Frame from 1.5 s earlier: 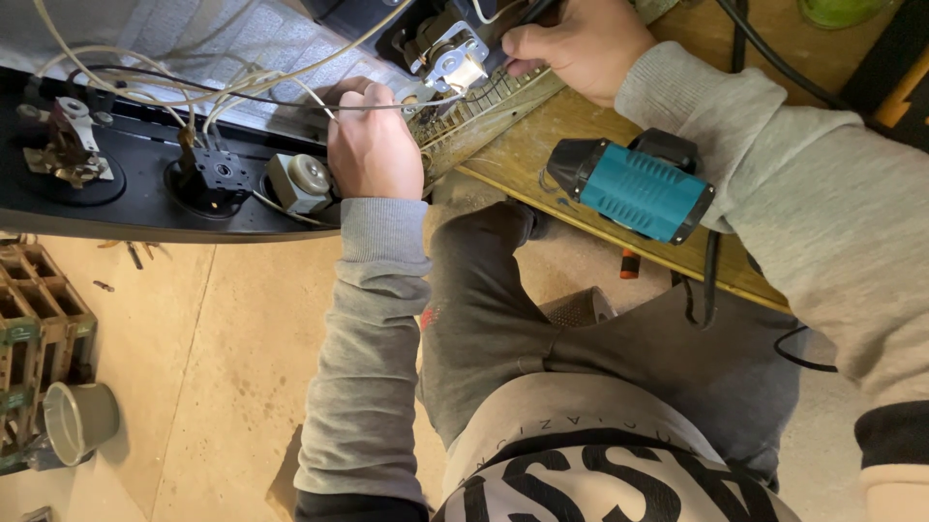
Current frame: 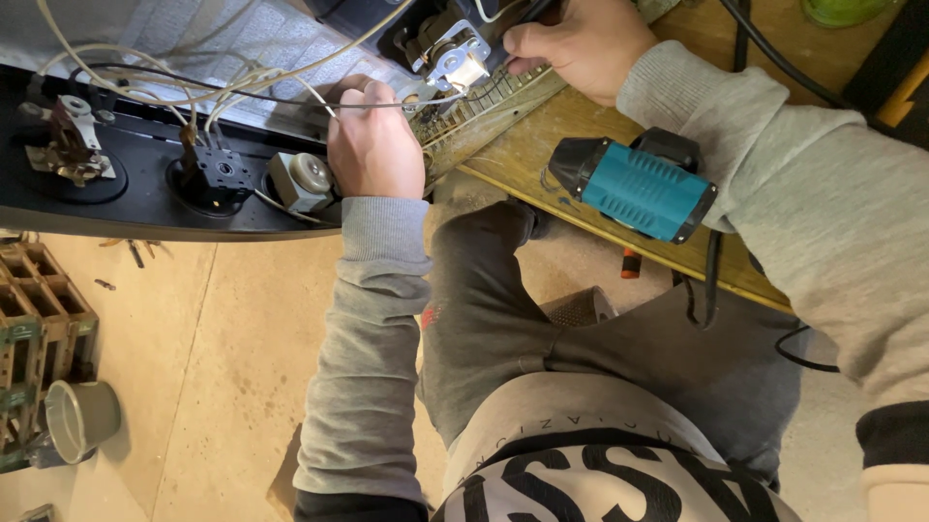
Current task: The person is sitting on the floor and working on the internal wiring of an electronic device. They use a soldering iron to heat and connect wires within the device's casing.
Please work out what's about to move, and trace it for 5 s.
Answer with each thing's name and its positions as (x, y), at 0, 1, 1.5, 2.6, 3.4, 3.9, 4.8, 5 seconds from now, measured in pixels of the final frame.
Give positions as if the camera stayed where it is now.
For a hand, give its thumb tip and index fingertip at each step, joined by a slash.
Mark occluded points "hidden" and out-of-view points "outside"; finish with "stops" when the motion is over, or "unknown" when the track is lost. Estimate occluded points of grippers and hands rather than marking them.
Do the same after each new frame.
black corded pen-shaped tool: (534, 12) (544, 10) (529, 8) outside outside stops
white insulated wire: (312, 91) (349, 136) (341, 161) (344, 145) (345, 109) stops
left hand: (385, 100)/(383, 102) (436, 201)/(432, 175) (420, 214)/(416, 199) (406, 165)/(394, 132) (394, 136)/(390, 137) (396, 140)/(394, 143) stops
right hand: (507, 40)/(500, 25) (515, 42)/(512, 34) (499, 44)/(501, 38) (508, 48)/(529, 7) (520, 48)/(541, 4) stops

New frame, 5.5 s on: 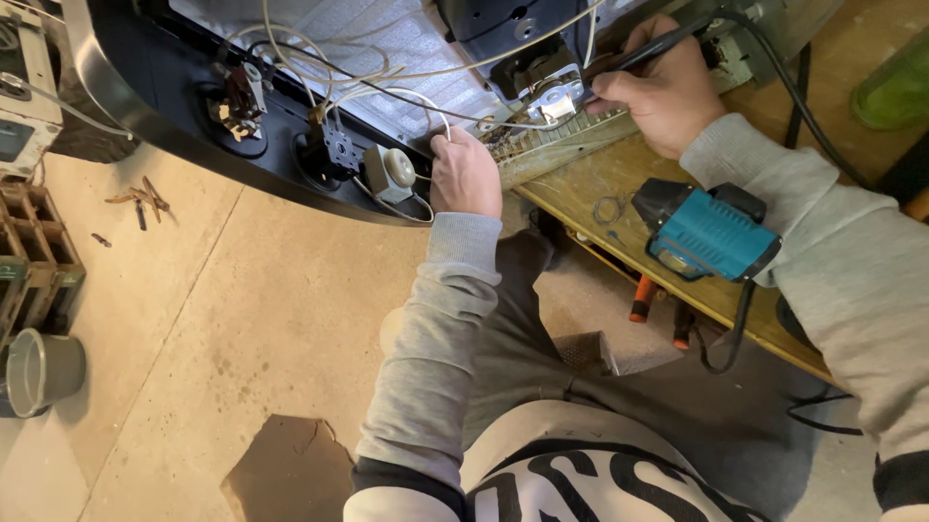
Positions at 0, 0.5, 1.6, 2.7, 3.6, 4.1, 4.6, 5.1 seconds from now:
right hand: (599, 81)/(627, 52) (603, 78)/(628, 48) (601, 78)/(627, 49) (601, 80)/(627, 50) (604, 79)/(629, 47) (600, 73)/(629, 46) (602, 64)/(632, 43) (605, 63)/(636, 41)

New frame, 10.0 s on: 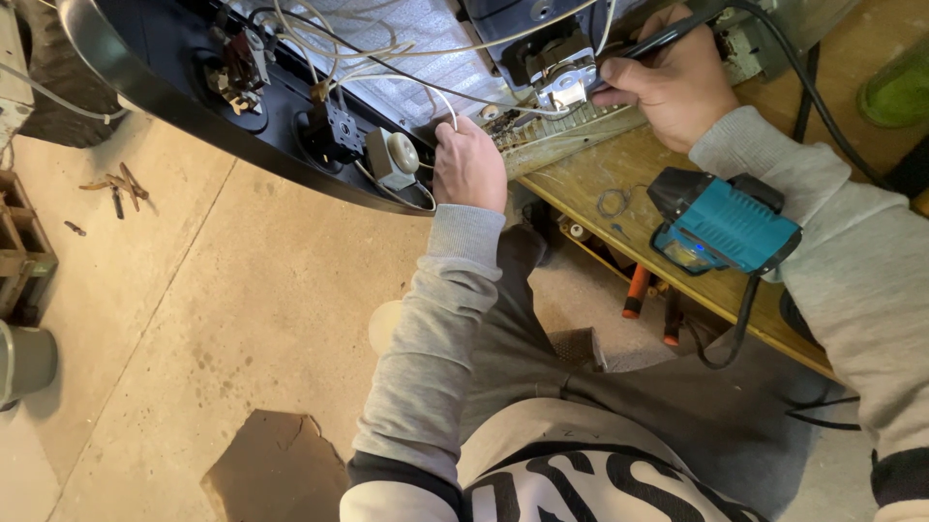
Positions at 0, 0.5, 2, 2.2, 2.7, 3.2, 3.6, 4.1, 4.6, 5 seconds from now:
black corded pen-shaped tool: (653, 42) (654, 42) (650, 44) (652, 43) (656, 44) (656, 39) (661, 34) (666, 32) (669, 28) (675, 25)
white insulated wire: (431, 87) (433, 86) (430, 87) (432, 87) (436, 89) (434, 81) (440, 64) (449, 76) (450, 62) (453, 61)
left hand: (469, 130)/(463, 135) (472, 129)/(465, 134) (467, 128)/(460, 133) (470, 128)/(462, 130) (472, 130)/(468, 132) (481, 138)/(474, 134) (504, 160)/(489, 114) (511, 159)/(492, 106) (509, 148)/(493, 81) (515, 137)/(495, 78)

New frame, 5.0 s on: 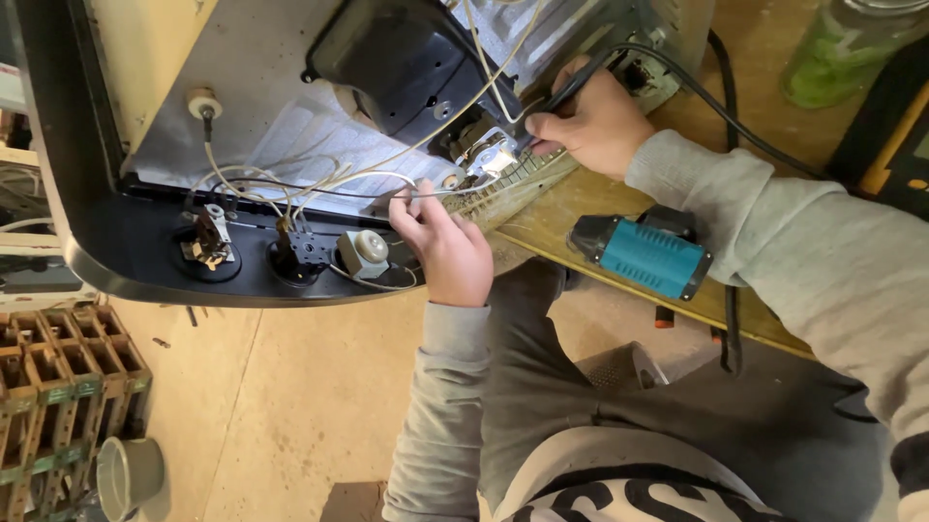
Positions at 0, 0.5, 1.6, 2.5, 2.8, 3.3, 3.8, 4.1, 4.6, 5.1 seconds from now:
left hand: (456, 218)/(422, 179) (430, 181)/(415, 187) (448, 207)/(433, 207) (442, 212)/(431, 209) (445, 214)/(431, 209) (448, 220)/(429, 210) (458, 222)/(428, 212) (441, 209)/(427, 212) (448, 215)/(426, 212) (438, 204)/(428, 212)

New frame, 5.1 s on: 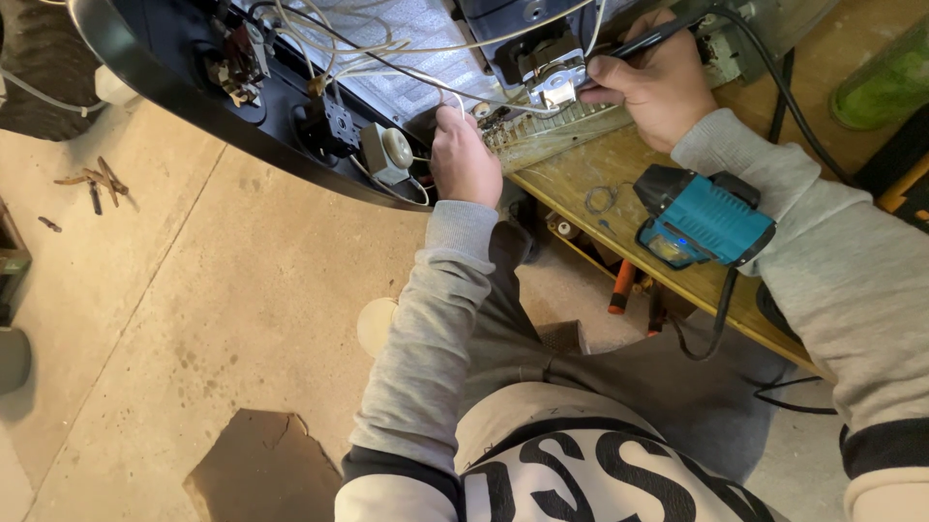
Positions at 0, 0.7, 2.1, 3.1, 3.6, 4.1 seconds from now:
black corded pen-shaped tool: (640, 42) (658, 25) stops
white insulated wire: (438, 81) (439, 87) (461, 115) stops
left hand: (473, 121)/(460, 125) (477, 136)/(468, 132) (488, 140)/(477, 141) (492, 147)/(481, 146) stops
right hand: (597, 62)/(628, 38) (619, 41)/(645, 14) (615, 44)/(610, 33) (615, 44)/(613, 35) (618, 42)/(613, 29) (618, 43)/(613, 27)

